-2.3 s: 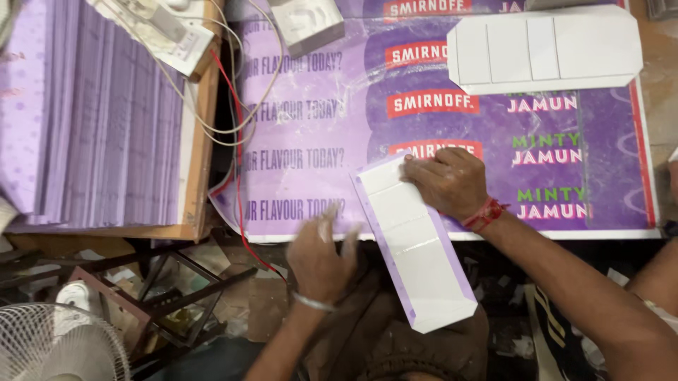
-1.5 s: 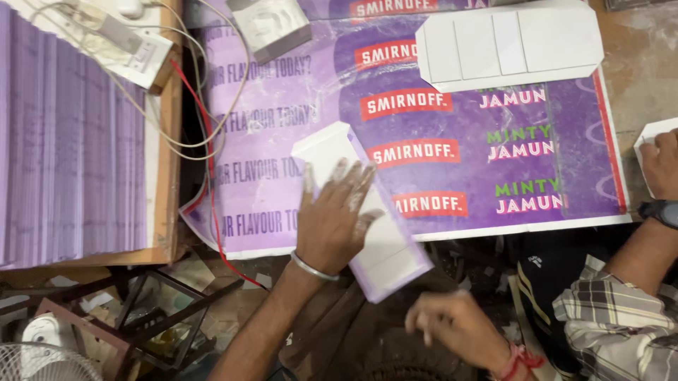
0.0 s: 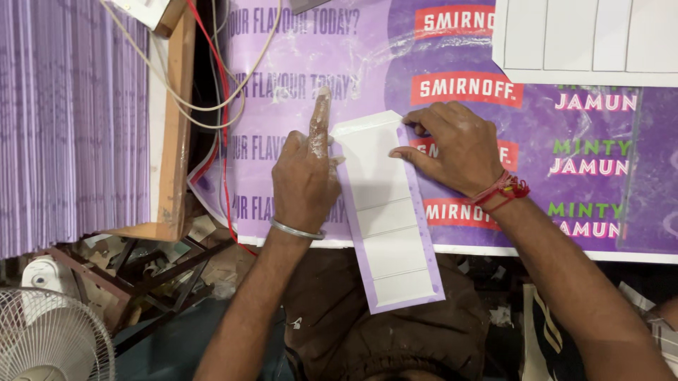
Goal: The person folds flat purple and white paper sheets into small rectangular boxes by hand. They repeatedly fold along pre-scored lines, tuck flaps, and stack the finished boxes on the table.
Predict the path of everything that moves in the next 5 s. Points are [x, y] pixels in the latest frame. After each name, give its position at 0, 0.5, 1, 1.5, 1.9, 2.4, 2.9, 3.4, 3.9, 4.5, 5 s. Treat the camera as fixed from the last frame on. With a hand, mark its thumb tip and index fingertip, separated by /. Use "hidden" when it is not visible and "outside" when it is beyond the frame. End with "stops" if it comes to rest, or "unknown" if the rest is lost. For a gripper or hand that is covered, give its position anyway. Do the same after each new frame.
purple and white box sheet: [387, 212] [382, 211] [387, 222] [396, 242] [389, 250] [402, 245] [567, 46] outside outside outside outside
purple and white box sheet: [599, 34] [599, 34] [599, 34] [599, 34] [599, 34] [599, 34] [599, 34] [599, 34] [641, 18] [629, 44] [629, 44]
left hand: [335, 156]/[321, 93] [319, 146]/[335, 80] [349, 172]/[289, 107] [356, 175]/[354, 154] [396, 212]/[362, 157] [386, 263]/[343, 215] [383, 164]/[368, 131] [404, 161]/[391, 134] [400, 164]/[388, 143] [404, 161]/[392, 142] [397, 155]/[383, 138]
right hand: [393, 154]/[411, 124] [387, 155]/[404, 122] [392, 162]/[408, 110] [398, 165]/[407, 149] [396, 177]/[417, 174] [409, 173]/[437, 177] [614, 63]/[600, 83] outside [545, 23]/outside outside outside

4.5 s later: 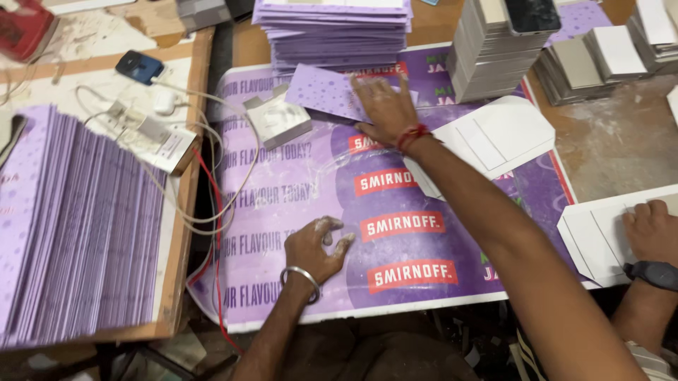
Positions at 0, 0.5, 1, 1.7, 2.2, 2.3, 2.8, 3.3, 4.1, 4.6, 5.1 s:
purple and white box sheet: [347, 95] [321, 2] hidden hidden hidden hidden hidden hidden hidden hidden hidden
purple and white box sheet: [479, 146] [479, 146] [479, 146] [479, 146] [471, 141] [473, 141] [418, 230] [401, 246] [357, 248] [358, 260] [362, 261]
left hand: [351, 239]/[340, 227] [343, 235]/[331, 225] [343, 234]/[332, 226] [345, 238]/[334, 227] [343, 238]/[333, 228] [343, 239]/[333, 227] [340, 233]/[329, 223] [367, 270]/[344, 229] [305, 251]/[301, 220] [308, 268]/[303, 242] [358, 275]/[318, 253]
right hand: [358, 123]/[355, 81] [373, 0]/outside [344, 39]/[341, 16] [400, 218]/[401, 211] [426, 197]/[445, 169] [414, 194]/[445, 162] [386, 326]/[403, 267] [382, 320]/[382, 309] [387, 244]/[372, 208] [389, 241]/[383, 222] [400, 246]/[395, 230]

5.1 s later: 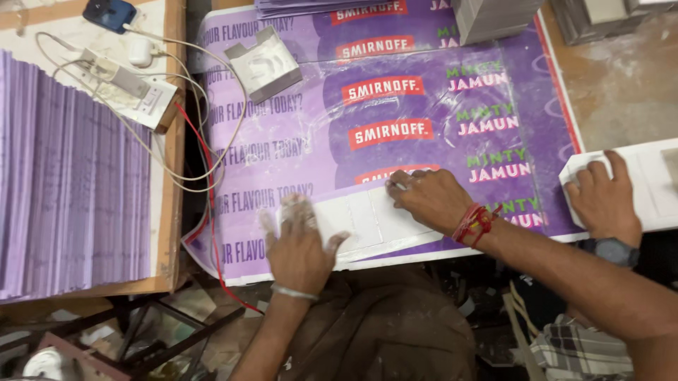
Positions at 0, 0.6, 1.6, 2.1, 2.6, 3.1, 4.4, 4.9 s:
purple and white box sheet: [360, 220] [374, 186] [365, 238] [364, 236] [367, 237] [355, 232] [360, 230] [369, 244]
left hand: [355, 233]/[316, 210] [309, 229]/[251, 198] [321, 206]/[325, 201] [338, 233]/[335, 210] [350, 239]/[331, 214] [358, 236]/[304, 206] [325, 274]/[310, 263] [346, 193]/[315, 148]
right hand: [398, 204]/[395, 189] [370, 185]/[364, 160] [387, 206]/[384, 195] [385, 229]/[374, 194] [389, 231]/[380, 205] [383, 230]/[377, 201] [372, 231]/[391, 216] [390, 182]/[404, 169]

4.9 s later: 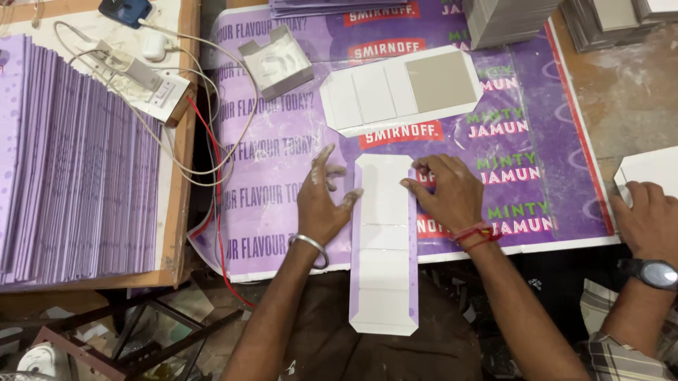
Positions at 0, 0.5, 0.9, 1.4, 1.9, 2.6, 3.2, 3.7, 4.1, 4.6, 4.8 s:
purple and white box sheet: [385, 243] [379, 247] [379, 248] [390, 255] [401, 255] [385, 257] [388, 252] [395, 256] [402, 253] stops
left hand: [360, 194]/[328, 147] [376, 190]/[335, 131] [381, 188]/[341, 129] [386, 183]/[356, 140] [363, 203]/[320, 184] [363, 202]/[346, 138] [360, 200]/[361, 167] [389, 230]/[352, 174] [349, 222]/[324, 199] [367, 201]/[340, 177] unknown
right hand: [404, 183]/[418, 170] [399, 183]/[415, 171] [397, 183]/[414, 170] [399, 184]/[416, 178] [402, 178]/[416, 176] [394, 207]/[396, 165] [388, 201]/[392, 183] [388, 199]/[394, 169] [389, 192]/[392, 168] [384, 203]/[386, 181] [382, 205]/[385, 186]

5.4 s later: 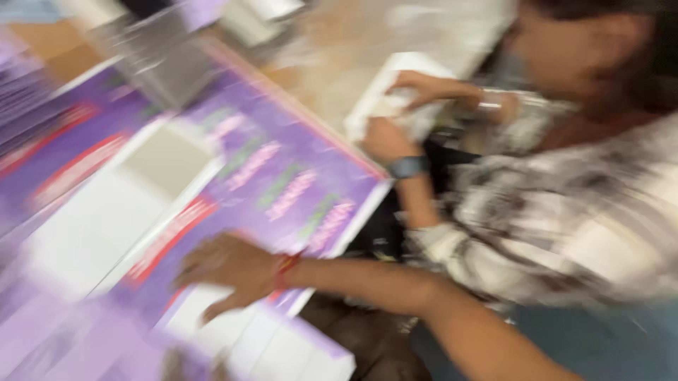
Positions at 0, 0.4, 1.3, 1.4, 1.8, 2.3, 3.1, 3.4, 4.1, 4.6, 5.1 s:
purple and white box sheet: [260, 339] [236, 362] [197, 357] [181, 380] [204, 377] outside outside outside outside outside outside
left hand: [242, 329]/[191, 322] outside [110, 370]/[24, 372] outside [141, 377]/outside [140, 375]/outside [146, 372]/outside [155, 373]/[121, 353] [165, 368]/[139, 346] [184, 359]/[155, 341] [168, 354]/[139, 339]
right hand: [203, 324]/[175, 288] [184, 325]/[174, 291] [295, 337]/[285, 295] [291, 336]/[284, 313] [171, 311]/[170, 294] [167, 314]/[160, 294] [171, 317]/[165, 297] [165, 340]/[143, 303] [188, 356]/[172, 322] [182, 354]/[166, 323] [177, 347]/[164, 321]

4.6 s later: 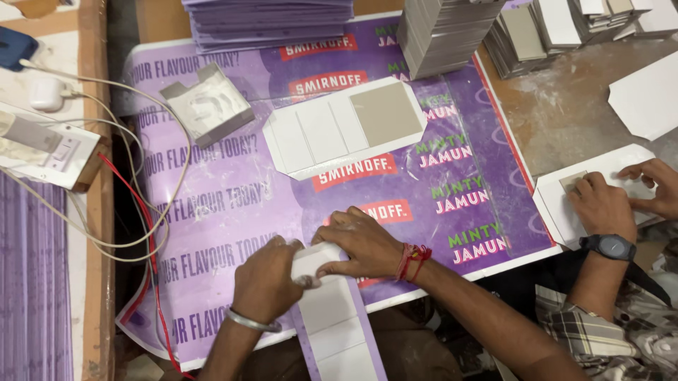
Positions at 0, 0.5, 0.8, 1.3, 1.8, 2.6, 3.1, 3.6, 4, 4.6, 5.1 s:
purple and white box sheet: [334, 323] [335, 329] [341, 322] [337, 333] [345, 335] [388, 182] hidden hidden hidden hidden hidden
white box sheet with grey panel: [345, 127] [345, 127] [345, 127] [345, 127] [345, 127] [345, 127] [345, 127] [345, 127] [350, 136] [360, 263] [359, 279]
left hand: [318, 283]/[302, 255] [310, 271]/[297, 246] [312, 270]/[299, 256] [328, 291]/[288, 257] [327, 334]/[275, 310] [306, 238]/[293, 219] [316, 229]/[307, 217] [320, 227]/[308, 218] [312, 225]/[303, 216] [322, 245]/[294, 220] [338, 276]/[302, 257]
right hand: [321, 279]/[319, 247] [319, 271]/[321, 245] [321, 265]/[322, 247] [316, 264]/[325, 259] [318, 260]/[319, 238] [408, 169]/[414, 176] unknown

